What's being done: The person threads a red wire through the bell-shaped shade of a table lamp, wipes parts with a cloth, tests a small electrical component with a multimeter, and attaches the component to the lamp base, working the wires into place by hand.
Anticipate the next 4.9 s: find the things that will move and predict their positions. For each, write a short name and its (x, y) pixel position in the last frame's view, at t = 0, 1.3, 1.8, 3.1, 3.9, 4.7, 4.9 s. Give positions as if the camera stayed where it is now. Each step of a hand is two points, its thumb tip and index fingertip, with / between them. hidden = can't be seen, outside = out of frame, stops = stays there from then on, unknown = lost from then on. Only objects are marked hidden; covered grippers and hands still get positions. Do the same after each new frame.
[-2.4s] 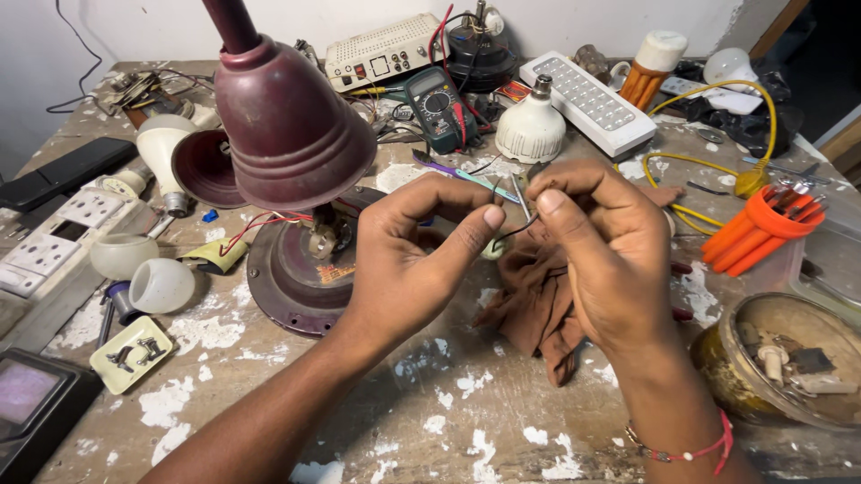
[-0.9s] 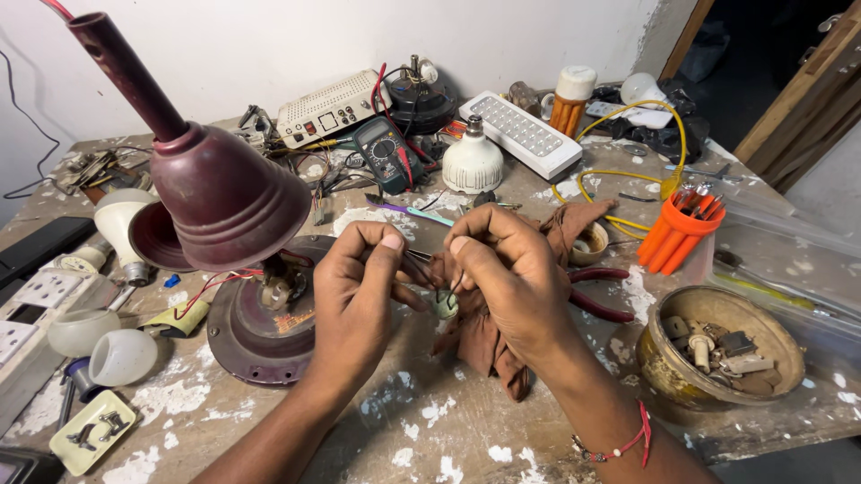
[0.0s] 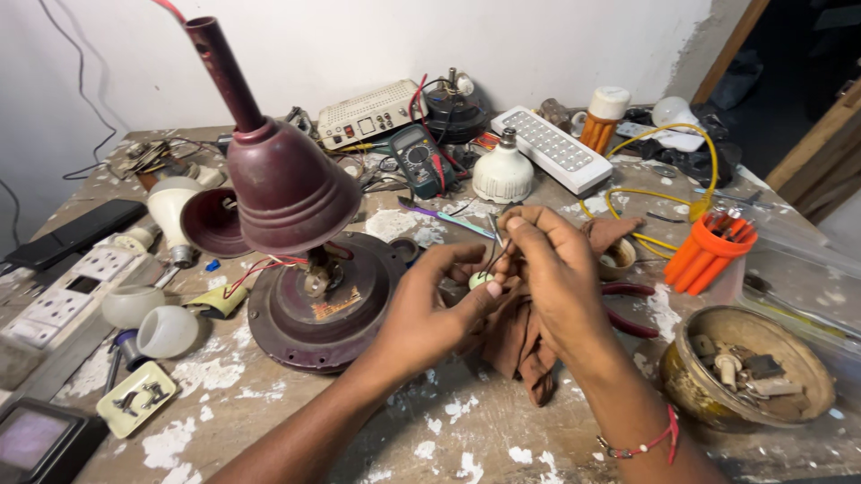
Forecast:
small pale green capacitor with black wires: (482, 282) (465, 270) (456, 268) (473, 284) (447, 263) (441, 255) (456, 269)
brown cloth: (525, 329) (525, 329) (625, 178) (473, 234) stops
dark green multimeter: (421, 160) (421, 160) (421, 160) (421, 160) (421, 160) (418, 138) (440, 119)
left hand: (493, 288)/(483, 255) (460, 255)/(456, 261) (447, 253)/(446, 260) (467, 272)/(455, 274) (437, 256)/(431, 258) (431, 249)/(427, 248) (443, 257)/(441, 258)
right hand: (517, 223)/(503, 228) (521, 280)/(553, 217) (715, 129)/(699, 122) (648, 285)/(685, 244) (468, 196)/(494, 190) (395, 149)/(439, 137) (424, 123)/(467, 113)

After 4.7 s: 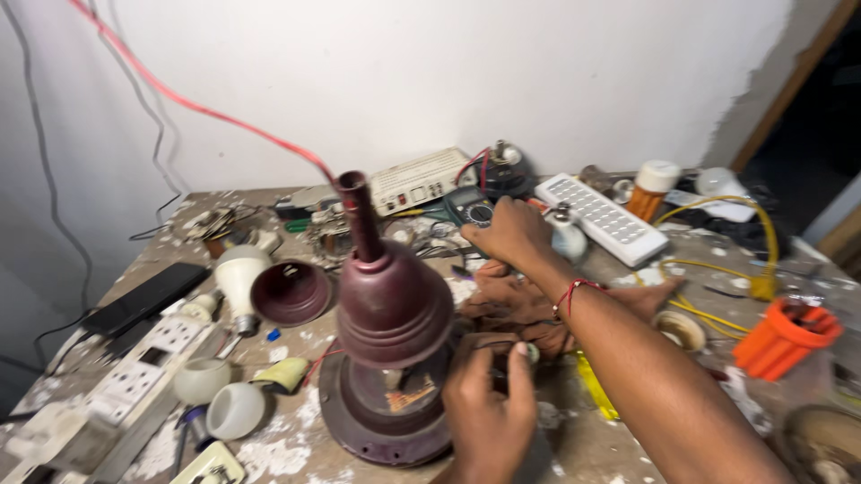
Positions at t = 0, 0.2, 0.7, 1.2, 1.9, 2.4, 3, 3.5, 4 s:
small pale green capacitor with black wires: (530, 355) (545, 370) (535, 376) (553, 395) hidden hidden (525, 403) stops
dark green multimeter: (474, 211) (502, 197) (614, 298) (702, 343) (685, 375) (706, 409) (745, 438) (698, 483) outside
left hand: (517, 346)/(512, 345) (529, 355)/(526, 355) (523, 350)/(520, 360) (549, 378)/(535, 377) (547, 384)/(525, 360) (543, 384)/(516, 360) outside outside (579, 457)/(589, 424)
right hand: (460, 229)/(499, 215) (494, 209)/(532, 197) (615, 331)/(656, 290) (686, 368)/(728, 340) (673, 401)/(705, 372) (719, 436)/(711, 400) (713, 451)/(751, 393) outside/(739, 410) (648, 475)/(687, 401)

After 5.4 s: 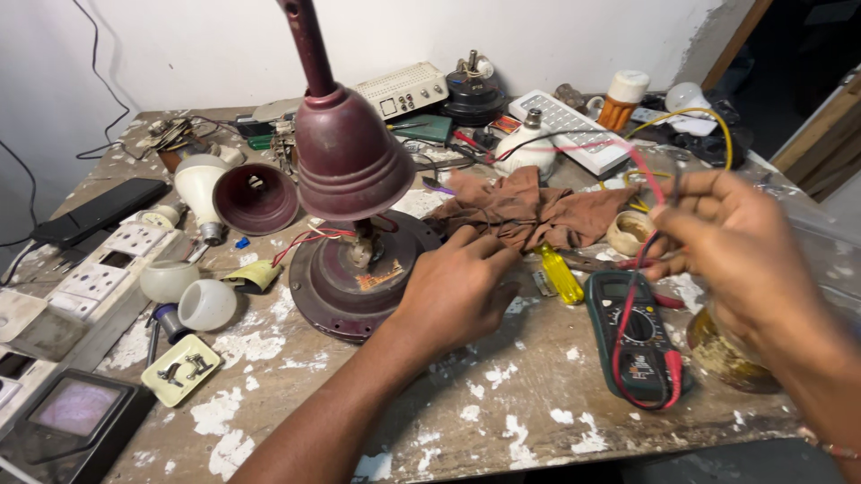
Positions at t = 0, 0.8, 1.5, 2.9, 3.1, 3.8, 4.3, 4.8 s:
dark green multimeter: (635, 333) (635, 333) (635, 333) (635, 333) (635, 333) (645, 310) (559, 284) (548, 286)
red test probe with lead: (467, 140) (498, 152) (597, 257) (546, 308) stops
left hand: (513, 294)/(509, 261) (497, 257)/(523, 231) (553, 320)/(584, 286) (509, 304)/(486, 273) (510, 296)/(489, 281) (574, 300)/(556, 252) (531, 326)/(534, 212) (522, 318)/(522, 227)
right hand: (648, 212)/(653, 196) (547, 201)/(520, 242) (586, 137)/(578, 146) (622, 302)/(643, 296) (618, 343)/(667, 297) (626, 357)/(693, 300) (575, 338)/(590, 266) (563, 294)/(572, 274)

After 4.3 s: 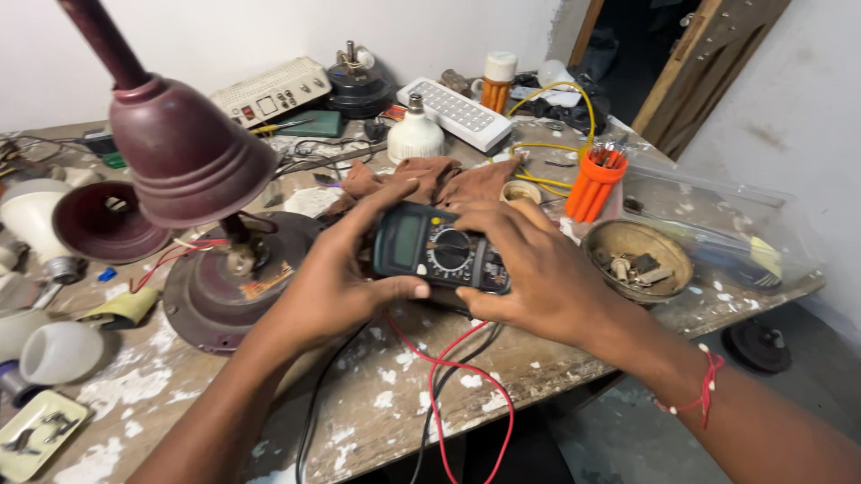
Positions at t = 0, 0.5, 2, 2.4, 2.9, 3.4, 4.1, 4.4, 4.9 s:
dark green multimeter: (444, 250) (434, 254) (432, 238) (429, 226) (433, 227) (424, 217) (424, 218) (424, 215) (451, 247)
left hand: (425, 296)/(408, 185) (416, 290)/(404, 202) (445, 281)/(414, 194) (437, 267)/(392, 187) (438, 272)/(392, 200) (430, 262)/(378, 202) (428, 266)/(381, 208) (425, 263)/(381, 197) (435, 287)/(407, 193)
right hand: (468, 299)/(469, 229) (446, 258)/(451, 238) (453, 251)/(469, 235) (447, 228)/(472, 223) (441, 226)/(461, 229) (435, 209)/(452, 222) (433, 212)/(448, 227) (430, 213)/(447, 227) (468, 307)/(486, 197)

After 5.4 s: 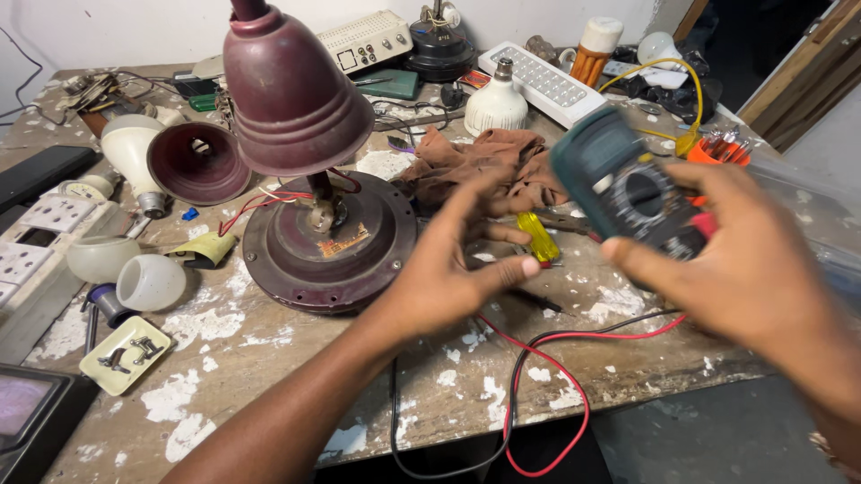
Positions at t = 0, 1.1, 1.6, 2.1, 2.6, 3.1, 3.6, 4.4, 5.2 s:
dark green multimeter: (632, 192) (611, 284) (645, 272) stops
red test probe with lead: hidden (520, 293) (506, 246) (448, 198) (462, 186) (464, 173) (563, 171) (519, 178) (509, 193)
black test probe with lead: (533, 297) hidden (524, 245) (465, 211) (535, 192) (549, 179) (627, 174) (614, 170) (600, 175)
left hand: (536, 273)/(514, 169) (507, 311)/(499, 290) (514, 270)/(490, 268) (449, 200)/(454, 210) (466, 192)/(464, 199) (471, 176)/(470, 187) (482, 171)/(466, 160) (455, 183)/(470, 168) (446, 185)/(457, 173)
right hand: (612, 252)/(660, 185) (588, 306)/(654, 278) (583, 267)/(619, 223) (477, 235)/(465, 184) (522, 208)/(527, 190) (484, 224)/(495, 195) (560, 192)/(576, 178) (546, 210)/(557, 197) (538, 218)/(550, 209)

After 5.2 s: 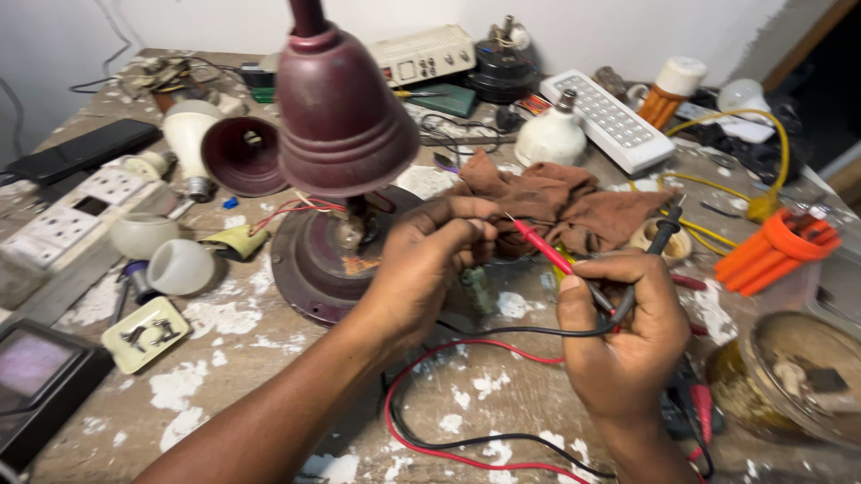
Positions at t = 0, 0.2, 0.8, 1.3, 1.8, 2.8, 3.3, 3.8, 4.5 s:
small pale green capacitor with black wires: (476, 286) (476, 291) (483, 304) (479, 303) (464, 313) (249, 341) (270, 322) (273, 326) (287, 334)
red test probe with lead: (545, 249) (533, 251) (505, 258) (483, 266) (485, 277) (254, 303) (260, 283) (264, 296) (286, 301)
black test probe with lead: (654, 250) (656, 253) (591, 260) (578, 238) (607, 274) (351, 278) (374, 282) (383, 291) (408, 293)
left hand: (479, 225)/(494, 214) (474, 226)/(489, 215) (479, 210)/(475, 221) (463, 207)/(466, 215) (452, 205)/(462, 212) (180, 262)/(200, 262) (189, 244)/(205, 247) (187, 256)/(204, 249) (214, 257)/(234, 248)
right hand: (574, 280)/(589, 274) (562, 289)/(579, 284) (521, 304)/(528, 295) (541, 307)/(559, 233) (575, 269)/(568, 222) (365, 275)/(328, 255) (331, 289)/(335, 262) (323, 298)/(319, 266) (330, 288)/(337, 279)

